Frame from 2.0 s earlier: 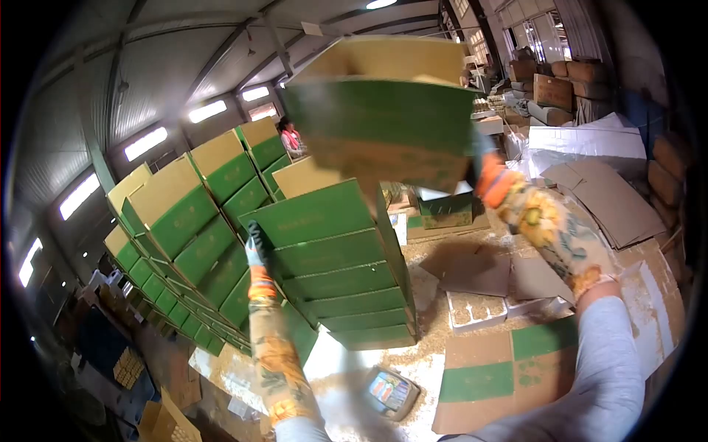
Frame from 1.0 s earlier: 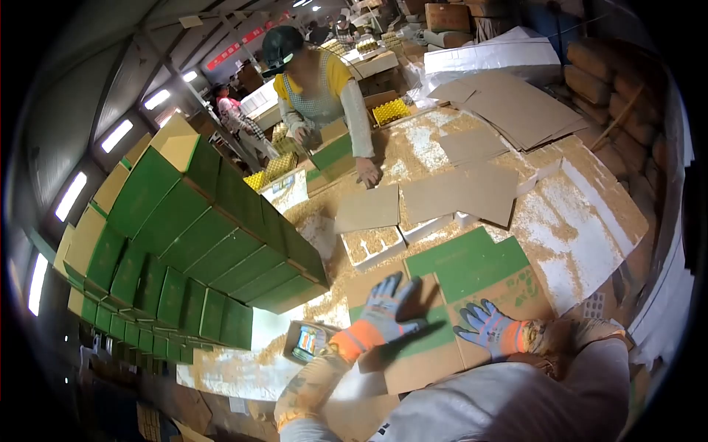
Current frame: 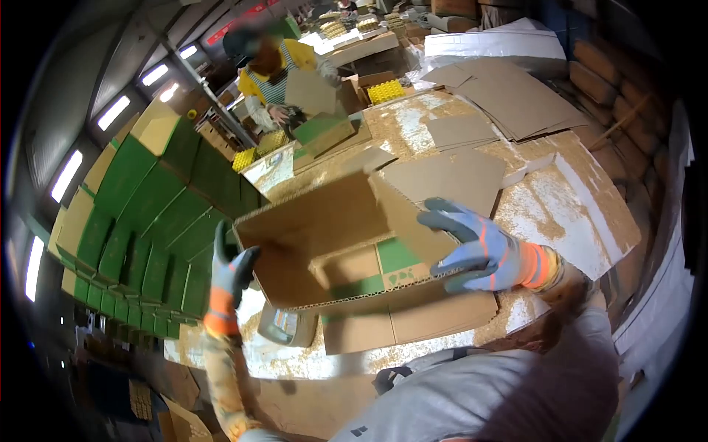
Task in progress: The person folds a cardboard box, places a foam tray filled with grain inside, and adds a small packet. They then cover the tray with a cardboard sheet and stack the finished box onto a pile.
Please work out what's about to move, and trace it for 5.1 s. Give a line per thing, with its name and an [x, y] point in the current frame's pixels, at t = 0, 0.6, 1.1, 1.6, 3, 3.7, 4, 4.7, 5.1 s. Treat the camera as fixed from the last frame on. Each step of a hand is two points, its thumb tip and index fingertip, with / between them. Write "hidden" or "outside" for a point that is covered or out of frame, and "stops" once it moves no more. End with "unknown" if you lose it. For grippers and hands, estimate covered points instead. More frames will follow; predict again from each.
green cardboard box: [343, 243] [357, 271] [356, 265] [386, 265] [388, 263] [391, 314] [407, 314] [395, 263] [395, 263]
foam tray of grain: hidden hidden hidden hidden [531, 188] [389, 257] [389, 263] [399, 268] [401, 274]
left hand: [266, 250]/[247, 223] [331, 287]/[283, 252] [303, 287]/[300, 283] [321, 287]/[306, 263] [324, 274]/[310, 242] [312, 258]/[309, 249] [315, 251]/[318, 240] [287, 293]/[278, 286] [290, 323]/[285, 321]
right hand: [439, 298]/[421, 272] [376, 228]/[354, 197] [409, 253]/[408, 209] [487, 195]/[487, 191] [547, 172]/[549, 155] [366, 234]/[346, 220] [363, 248]/[342, 233] [410, 287]/[419, 274] [423, 159]/[421, 148]

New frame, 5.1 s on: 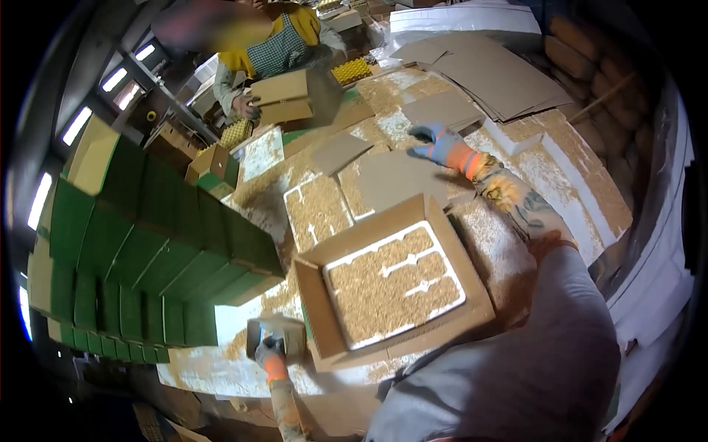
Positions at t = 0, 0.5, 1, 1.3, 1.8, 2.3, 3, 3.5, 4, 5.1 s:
green cardboard box: [389, 282] [389, 282] [389, 282] [389, 282] [389, 282] [391, 280] [82, 102] [56, 168] [58, 180] [64, 172]
green cardboard box: [435, 299] [435, 299] [435, 299] [435, 299] [435, 299] [435, 299] [435, 299] [435, 299] [435, 299] [395, 292]
stack of green boxes: [188, 243] [188, 243] [188, 243] [188, 243] [188, 243] [188, 243] [188, 243] [188, 243] [165, 245] [168, 237]
small printed packet: hidden [247, 314] [363, 292] [415, 319] hidden hidden hidden hidden hidden hidden
cardboard sheet: [404, 179] [400, 176] [459, 168] [375, 216] [370, 307] hidden hidden hidden hidden hidden
left hand: [277, 341]/[272, 340] [237, 327]/[238, 326] [306, 274]/[290, 272] [233, 296]/[237, 304] [300, 316]/[294, 299] [357, 307]/[342, 284] [77, 254]/[72, 247] [71, 251]/[73, 240] [82, 253]/[76, 258] [397, 360]/[398, 333]
right hand: [410, 156]/[404, 140] [411, 194]/[413, 159] [468, 172]/[472, 159] [425, 240]/[386, 222] [399, 284]/[376, 259] [433, 263]/[426, 242] [101, 101]/[127, 76] [129, 211]/[132, 154] [222, 264]/[217, 228] [452, 336]/[428, 318]

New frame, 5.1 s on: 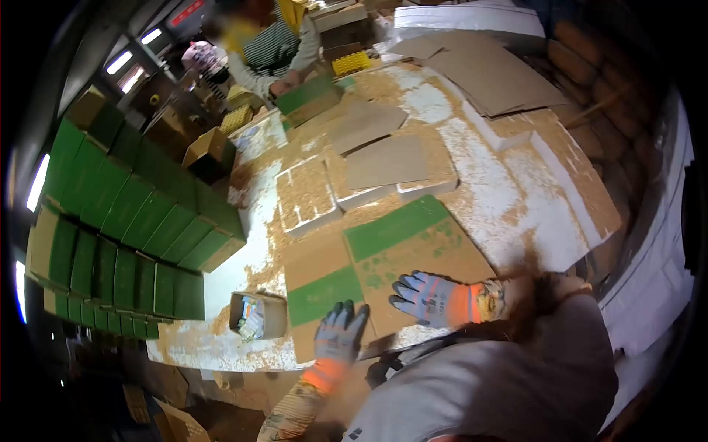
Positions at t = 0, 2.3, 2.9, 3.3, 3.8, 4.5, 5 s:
green cardboard box: [376, 276] [342, 261] [347, 268] [347, 266] [379, 250] [378, 247] [382, 243]
foam tray of grain: [429, 164] [429, 164] [422, 157] [449, 148] [375, 141] [377, 248] [380, 251]
left hand: [365, 335]/[367, 307] [321, 326]/[311, 310] [293, 284]/[292, 279] [289, 284]/[296, 284] [313, 251]/[310, 231] [305, 229]/[309, 222] [249, 320]/[243, 313]
right hand: [419, 315]/[396, 294] [415, 276]/[407, 232] [423, 152]/[435, 143] [467, 135]/[468, 126] [414, 102]/[397, 112] [369, 225]/[361, 207] [385, 269]/[386, 255]

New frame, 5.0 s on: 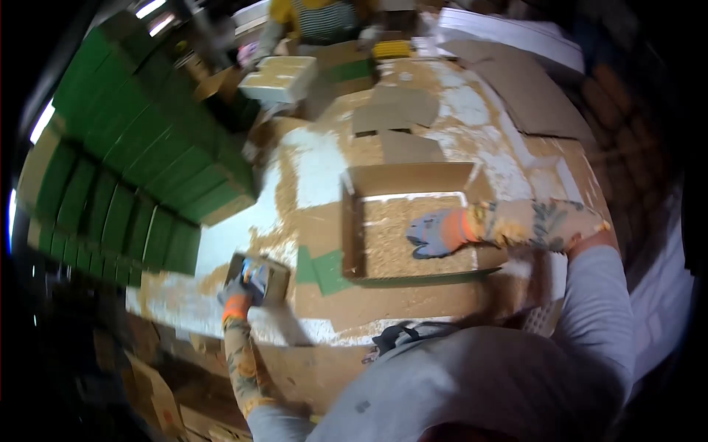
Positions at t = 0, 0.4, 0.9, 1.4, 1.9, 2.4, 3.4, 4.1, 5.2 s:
green cardboard box: [418, 224] [418, 224] [418, 224] [418, 224] [421, 224] [396, 206] [362, 143] stops
green cardboard box: [382, 290] [382, 290] [382, 290] [382, 290] [382, 290] [382, 290] [396, 249] [366, 189] [364, 230]
small printed packet: hidden hidden [241, 270] [417, 250] hidden hidden hidden hidden hidden
cardboard sheet: [412, 148] [413, 155] [435, 155] [425, 158] [362, 149] stops
left hand: [246, 284]/[241, 275] [241, 275]/[229, 267] [229, 264]/[221, 257] [384, 220]/[390, 175] [345, 242]/[351, 220] [355, 229]/[349, 212] [383, 327]/[377, 277] [286, 197]/[281, 168] [312, 229]/[307, 207]
right hand: [416, 254]/[417, 240] [438, 147]/[437, 116] [458, 157]/[459, 141] [464, 162]/[444, 139] [503, 184]/[497, 156] [448, 196]/[436, 194] [419, 203]/[414, 166] [458, 275]/[443, 251] [421, 242]/[423, 186]

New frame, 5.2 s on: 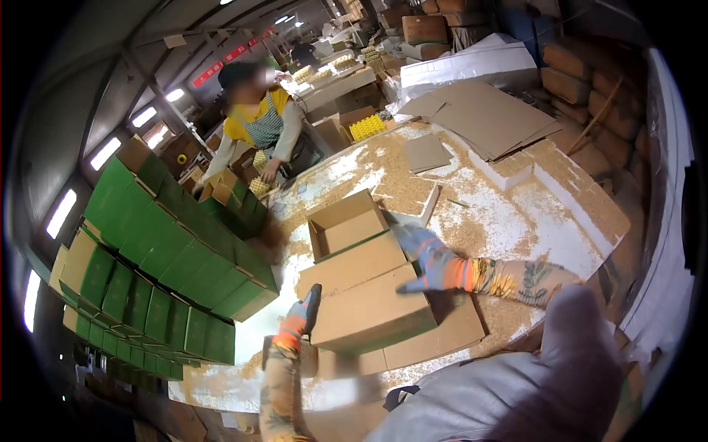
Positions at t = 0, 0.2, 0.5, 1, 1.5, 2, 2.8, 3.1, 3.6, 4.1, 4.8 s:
green cardboard box: [363, 296] [358, 290] [375, 302] [367, 305] [368, 315] [370, 304] [400, 334] [391, 301] [393, 298] [393, 298] [389, 310]
foam tray of grain: [407, 199] [407, 199] [407, 199] [403, 199] [401, 218] [403, 191] [385, 298] [389, 309] [395, 305] [399, 301] [399, 301]
small printed packet: hidden hidden hidden hidden hidden hidden hidden hidden hidden [278, 360] [398, 290]
cardboard sheet: [426, 154] [426, 154] [426, 154] [426, 154] [426, 154] [426, 154] [426, 154] [426, 154] [426, 154] [426, 154] [427, 182]
left hand: [321, 305]/[314, 289] [312, 307]/[298, 304] [336, 343]/[320, 329] [319, 314]/[299, 301] [320, 331]/[321, 324] [318, 317]/[310, 309] [325, 283]/[325, 276] [333, 289]/[326, 281] [285, 357]/[278, 352] [283, 351]/[280, 357] [334, 290]/[302, 266]
right hand: [400, 292]/[389, 249] [423, 274]/[412, 254] [441, 321]/[434, 271] [408, 184]/[418, 172] [416, 213]/[415, 208] [416, 180]/[414, 173] [384, 273]/[362, 262] [384, 286]/[370, 274] [421, 298]/[422, 292] [463, 198]/[465, 189] [441, 202]/[441, 186]

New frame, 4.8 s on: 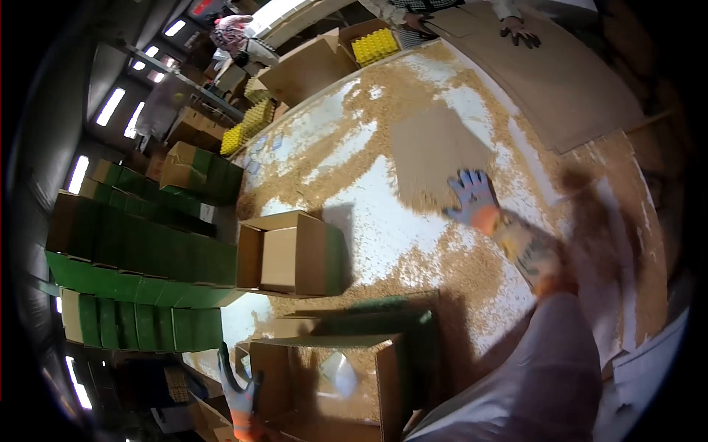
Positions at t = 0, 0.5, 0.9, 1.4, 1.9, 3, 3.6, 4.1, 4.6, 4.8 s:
green cardboard box: [288, 254] [288, 254] [288, 254] [288, 254] [288, 254] [288, 254] [290, 293] [262, 370] [262, 370] hidden
green cardboard box: [330, 387] [339, 370] [332, 383] [322, 408] [324, 402] [317, 309] [264, 260] [240, 323] stops
green cardboard box: [382, 320] [382, 320] [382, 320] [382, 320] [382, 320] [382, 320] [382, 320] [386, 307] [347, 270] [326, 262]
cardboard sheet: [437, 158] [482, 257] [518, 279] [526, 275] [341, 341] hidden [287, 232] hidden hidden hidden
left hand: [259, 377]/[224, 349] [260, 369]/[267, 359] [257, 372]/[270, 360] [252, 388]/[264, 372] [259, 365]/[269, 357] [217, 335]/[227, 318] [263, 288]/[264, 278] [321, 425]/[303, 397] [230, 387]/[244, 374] [223, 378]/[212, 347]
right hand: [448, 211]/[455, 180] [491, 290]/[510, 250] [501, 337]/[521, 309] [489, 331]/[514, 300] [341, 406]/[336, 397] [387, 317]/[367, 311] [322, 236]/[336, 217] [358, 426]/[343, 404] [294, 421]/[263, 405] [312, 439]/[300, 434]

